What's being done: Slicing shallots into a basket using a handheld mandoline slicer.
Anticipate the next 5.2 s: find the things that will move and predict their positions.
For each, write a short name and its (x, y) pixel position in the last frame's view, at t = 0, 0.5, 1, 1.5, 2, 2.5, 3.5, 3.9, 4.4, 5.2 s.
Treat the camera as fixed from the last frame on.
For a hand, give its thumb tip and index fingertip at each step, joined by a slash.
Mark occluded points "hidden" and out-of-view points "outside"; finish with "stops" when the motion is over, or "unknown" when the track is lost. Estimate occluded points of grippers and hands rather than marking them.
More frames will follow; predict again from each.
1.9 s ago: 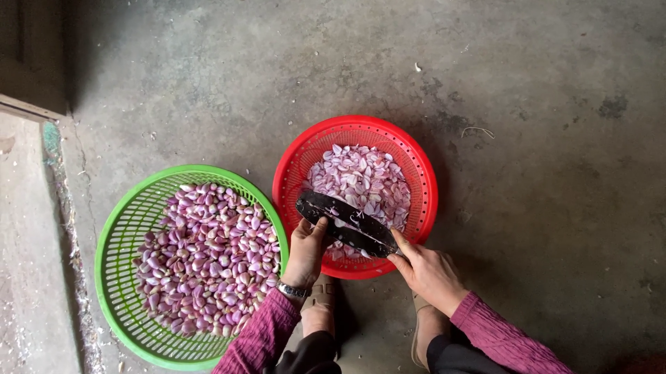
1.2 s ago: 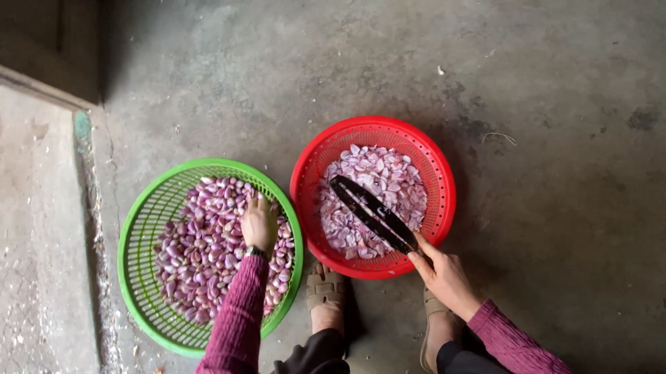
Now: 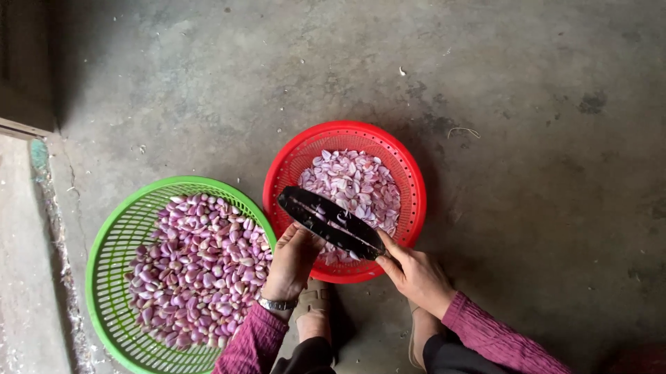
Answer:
black handheld mandoline slicer: (333, 223) (333, 225) (347, 213) (341, 224) (341, 228) (339, 229) (363, 216) (351, 224) (347, 226) (330, 239)
left hand: (306, 226)/(311, 222) (320, 233)/(324, 228) (334, 232)/(336, 232) (325, 223)/(331, 210) (323, 225)/(326, 220) (323, 228)/(324, 224) (259, 222)/(262, 217) (230, 240)/(230, 232) (244, 237)/(245, 226) (310, 236)/(310, 223)
right hand: (380, 261)/(380, 231) (382, 260)/(381, 230) (390, 252)/(390, 229) (386, 260)/(387, 230) (385, 262)/(385, 232) (384, 263)/(385, 232) (397, 254)/(392, 236) (391, 259)/(390, 238) (389, 262)/(388, 239) (379, 271)/(379, 241)

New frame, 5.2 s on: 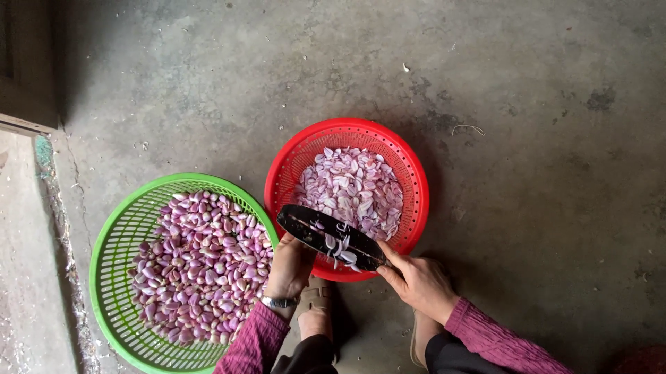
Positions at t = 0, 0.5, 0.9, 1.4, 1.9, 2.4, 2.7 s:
black handheld mandoline slicer: (332, 238) (335, 230) (333, 233) (339, 224) (340, 229) stops
left hand: (312, 235)/(312, 221) (319, 236)/(320, 229) (309, 239)/(312, 237) (318, 221)/(318, 208) (312, 220)/(314, 210) (313, 222)/(316, 215) (312, 221)/(306, 209)

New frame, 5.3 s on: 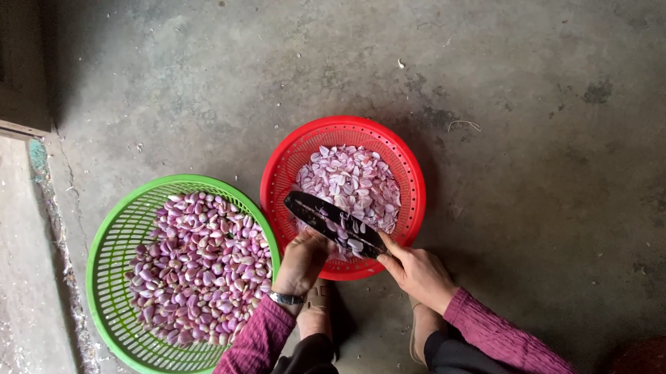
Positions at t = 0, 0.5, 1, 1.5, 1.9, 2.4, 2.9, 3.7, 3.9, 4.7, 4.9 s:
left hand: (323, 236)/(323, 237) (324, 238)/(327, 237) (319, 217)/(323, 216) (314, 222)/(313, 217) (317, 225)/(316, 213) (216, 218)/(219, 217) (257, 230)/(256, 223) (318, 238)/(319, 235) (312, 225)/(318, 222) (309, 218)/(310, 214) (307, 221)/(307, 218)

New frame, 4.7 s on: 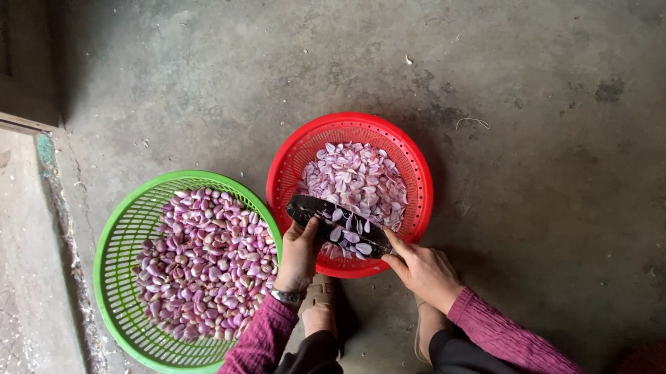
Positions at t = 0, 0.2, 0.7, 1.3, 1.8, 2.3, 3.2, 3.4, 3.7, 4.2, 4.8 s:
black handheld mandoline slicer: (340, 226) (342, 226) (368, 211) (350, 221) (343, 218) (343, 219) (342, 226) (342, 226) (363, 212) (359, 213) (322, 229)
left hand: (317, 214)/(318, 211) (315, 218)/(315, 214) (236, 221)/(237, 208) (247, 236)/(241, 230) (324, 229)/(327, 223) (324, 218)/(330, 214) (319, 219)/(321, 210) (320, 220)/(318, 213) (326, 236)/(324, 214) (229, 228)/(231, 223) (309, 233)/(311, 229)
right hand: (386, 258)/(384, 229) (387, 258)/(385, 228) (399, 257)/(384, 265) (392, 262)/(390, 258) (389, 259)/(392, 245) (389, 257)/(393, 246) (388, 262)/(392, 246) (389, 260)/(394, 247) (400, 253)/(400, 248) (397, 254)/(398, 247) (377, 263)/(380, 248)

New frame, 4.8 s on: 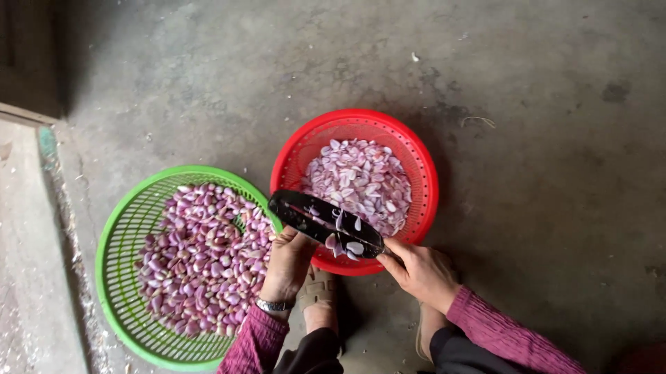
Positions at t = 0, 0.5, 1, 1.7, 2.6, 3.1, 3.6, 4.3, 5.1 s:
black handheld mandoline slicer: (327, 224) (346, 207) (346, 218) (350, 218) (327, 229) (342, 211) (342, 221) (350, 220) (356, 214)
peeled purple shallot: hidden (346, 229) (332, 207) hidden hidden hidden hidden hidden hidden
peeled purple shallot: hidden hidden hidden hidden hidden (340, 230) (327, 209) hidden hidden
left hand: (314, 229)/(316, 224) (335, 233)/(336, 227) (325, 211)/(330, 207) (297, 212)/(284, 195) (308, 232)/(308, 223) (330, 237)/(328, 232) (320, 214)/(321, 208) (325, 220)/(323, 210) (248, 216)/(244, 212)
right hand: (382, 259)/(384, 245) (394, 248)/(393, 244) (394, 253)/(395, 246) (397, 257)/(399, 244) (381, 263)/(382, 251) (387, 253)/(394, 251) (392, 255)/(393, 249) (396, 255)/(398, 245) (397, 253)/(400, 243)

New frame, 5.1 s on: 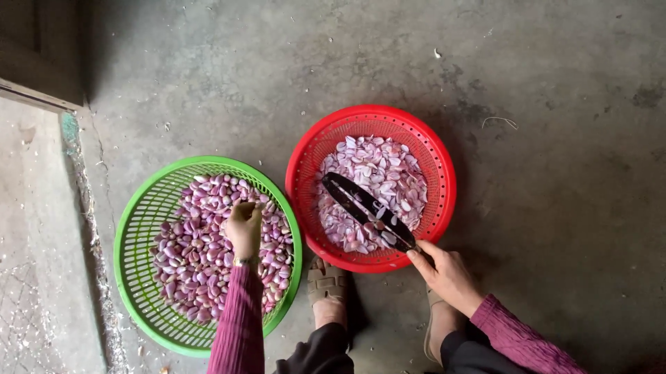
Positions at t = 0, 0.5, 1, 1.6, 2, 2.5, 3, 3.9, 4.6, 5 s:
black handheld mandoline slicer: (369, 212) (349, 215) (351, 216) (354, 219) (355, 218) (356, 219) (377, 205) (351, 222) (351, 221) (363, 204)
peeled purple shallot: hidden hidden hidden hidden hidden hidden hidden (283, 212) (335, 225) (364, 233)
left hand: (261, 208)/(257, 204) (325, 223)/(329, 221) (326, 224)/(333, 213) (327, 213)/(331, 211) (328, 212)/(323, 198) (331, 211)/(330, 200) (325, 232)/(334, 204) (277, 220)/(279, 207) (336, 217)/(335, 218) (363, 235)/(364, 234)
right hand: (410, 254)/(412, 243) (400, 254)/(400, 246) (402, 256)/(402, 247) (403, 256)/(402, 248) (403, 254)/(403, 247) (402, 255)/(403, 250) (413, 249)/(412, 246) (399, 261)/(399, 254) (404, 256)/(401, 252) (409, 244)/(407, 244)

